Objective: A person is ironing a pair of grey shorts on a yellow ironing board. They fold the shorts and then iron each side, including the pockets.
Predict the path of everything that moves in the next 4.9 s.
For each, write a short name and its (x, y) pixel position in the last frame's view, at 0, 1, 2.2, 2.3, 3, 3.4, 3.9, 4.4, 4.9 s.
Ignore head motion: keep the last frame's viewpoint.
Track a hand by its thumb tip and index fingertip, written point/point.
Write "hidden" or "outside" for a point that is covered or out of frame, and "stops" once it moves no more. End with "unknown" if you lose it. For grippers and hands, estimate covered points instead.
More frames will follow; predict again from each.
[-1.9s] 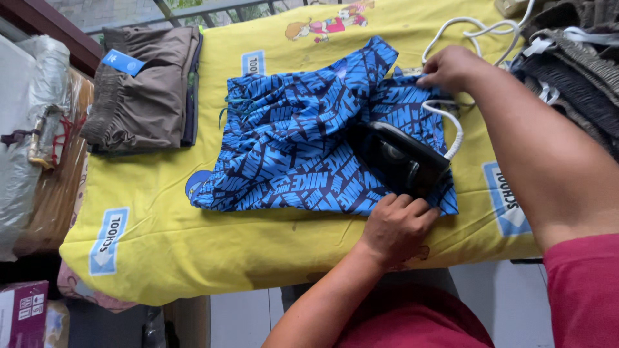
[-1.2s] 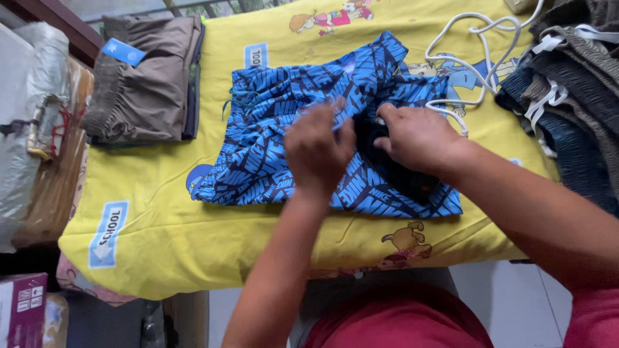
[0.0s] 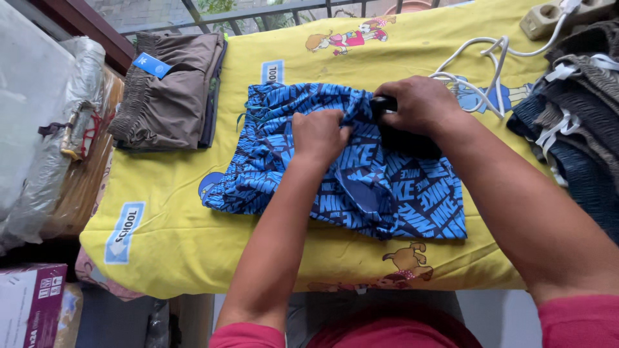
blue Nike-print shorts: (339, 162) (326, 166) (326, 166) (326, 166) (326, 166) (326, 166) (334, 160) stops
black clothes iron: (408, 128) (364, 127) (309, 101) (311, 101) (436, 118) (468, 106) (483, 102) stops
left hand: (348, 129)/(340, 123) (317, 143)/(278, 111) (318, 141)/(273, 109) (318, 141)/(274, 109) (316, 139)/(274, 108) (255, 127)/(246, 112) (257, 125)/(254, 112) (333, 150)/(319, 141) (384, 221)/(403, 211)
right hand: (382, 117)/(379, 98) (345, 122)/(344, 98) (283, 88)/(294, 73) (285, 89)/(297, 75) (414, 99)/(430, 83) (430, 81)/(458, 50) (427, 112)/(424, 98) (403, 138)/(409, 140) (459, 85)/(459, 58)

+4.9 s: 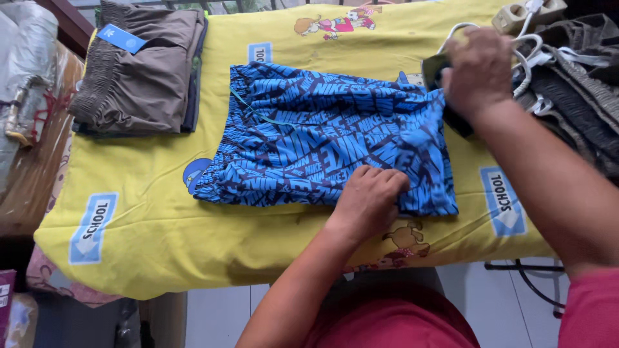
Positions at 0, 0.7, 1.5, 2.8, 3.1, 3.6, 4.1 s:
blue Nike-print shorts: (334, 143) (344, 144) (339, 31) (343, 128) (343, 121) (339, 109) (329, 123)
left hand: (384, 201)/(403, 191) (274, 98)/(276, 53) (229, 25)/(220, 28) (237, 70)/(210, 96) (240, 67)/(228, 60) (261, 155)/(214, 127) (240, 179)/(197, 139)
right hand: (447, 72)/(448, 46) (411, 98)/(401, 73) (465, 30)/(451, 28) (401, 77)/(390, 50) (387, 85)/(381, 77) (364, 150)/(373, 111) (422, 162)/(407, 160)

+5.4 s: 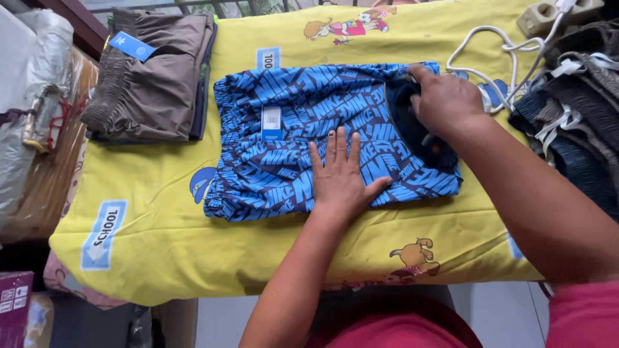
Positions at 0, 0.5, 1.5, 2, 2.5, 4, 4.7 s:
black clothes iron: (422, 124) (422, 112) (349, 77) (402, 92) (430, 166) (301, 179) (265, 195)
left hand: (391, 179)/(355, 134) (418, 180)/(382, 128) (418, 180)/(374, 126) (414, 165)/(372, 123) (386, 144)/(364, 119) (228, 205)/(197, 179) (192, 215)/(168, 197)
right hand: (413, 98)/(411, 70) (408, 97)/(423, 85) (335, 71)/(337, 42) (378, 69)/(412, 67) (415, 146)/(430, 132) (278, 169)/(287, 151) (244, 186)/(254, 166)

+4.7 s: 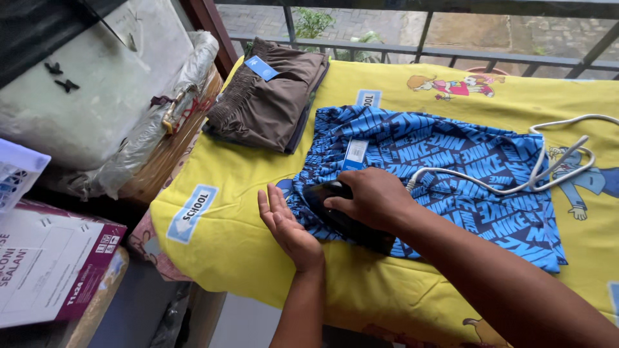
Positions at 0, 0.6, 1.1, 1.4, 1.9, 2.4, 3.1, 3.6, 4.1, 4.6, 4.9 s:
black clothes iron: (350, 215) (350, 229) (490, 238) (518, 189) (516, 150) (424, 138) (382, 127) (385, 123) (381, 121) (343, 128) (409, 139)
left hand: (275, 215)/(258, 194) (276, 215)/(265, 193) (357, 203)/(345, 174) (465, 225)/(442, 172) (469, 229)/(425, 163) (468, 226)/(415, 169) (466, 223)/(415, 170) (370, 152)/(371, 148) (357, 167)/(333, 138) (363, 176)/(334, 145) (366, 181)/(345, 154)
right hand: (329, 202)/(340, 187) (330, 229)/(345, 209) (477, 219)/(493, 210) (502, 163)/(533, 165) (502, 141)/(522, 120) (408, 123)/(433, 117) (369, 125)/(377, 107) (373, 123)/(379, 100) (370, 114)/(380, 99) (323, 116)/(342, 104) (386, 130)/(404, 118)

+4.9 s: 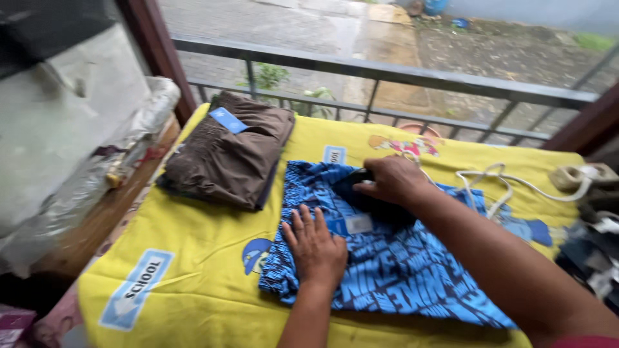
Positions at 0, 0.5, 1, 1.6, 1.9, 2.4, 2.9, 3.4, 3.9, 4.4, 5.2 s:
blue Nike-print shorts: (385, 244) (385, 244) (385, 244) (397, 249) stops
black clothes iron: (377, 196) (468, 228) (529, 299) (551, 292) (488, 294) (474, 270) (444, 285) (399, 281) (369, 290) (346, 305) (470, 268)
left hand: (338, 237)/(316, 209) (332, 239)/(316, 210) (430, 296)/(430, 261) (386, 212)/(375, 188) (453, 335)/(438, 292) (378, 288)/(367, 276) (366, 308)/(328, 257) (341, 297)/(319, 249) (297, 274)/(288, 241) (324, 284)/(318, 247) (451, 339)/(436, 287)
right hand: (356, 188)/(372, 177) (448, 203)/(468, 202) (511, 267)/(536, 266) (545, 265)/(564, 259) (466, 279)/(486, 268) (453, 245)/(475, 244) (429, 281)/(432, 264) (385, 273)/(393, 256) (353, 291)/(358, 272) (318, 295)/(334, 283) (450, 242)/(473, 241)

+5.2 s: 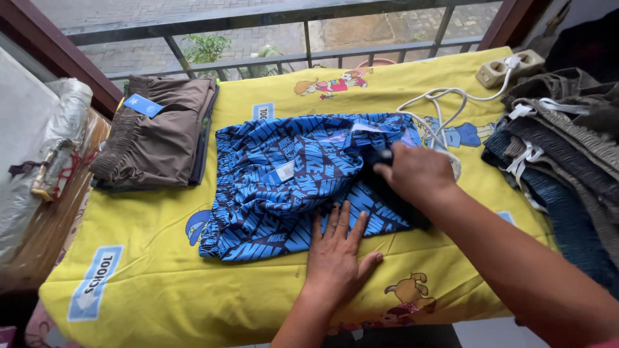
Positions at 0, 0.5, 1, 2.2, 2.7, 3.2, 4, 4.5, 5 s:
blue Nike-print shorts: (314, 184) (314, 184) (315, 182) (322, 183) (332, 187) (320, 183) (317, 186) (324, 190) (327, 190)
black clothes iron: (399, 186) (422, 181) (395, 175) (390, 172) (377, 163) (319, 137) (262, 129) (336, 132) (376, 133)
left hand: (382, 252)/(366, 211) (341, 185)/(330, 181) (305, 154)/(297, 153) (316, 191)/(308, 191) (247, 132)/(255, 125) (233, 129)/(241, 125) (220, 155)/(209, 128) (236, 159)/(218, 135) (237, 157)/(220, 136)
right hand: (375, 167)/(398, 160) (406, 152)/(430, 150) (379, 145)/(400, 144) (369, 152)/(385, 147) (353, 156)/(364, 144) (301, 131)/(312, 119) (244, 129)/(251, 115) (316, 125)/(329, 113) (354, 117)/(371, 112)

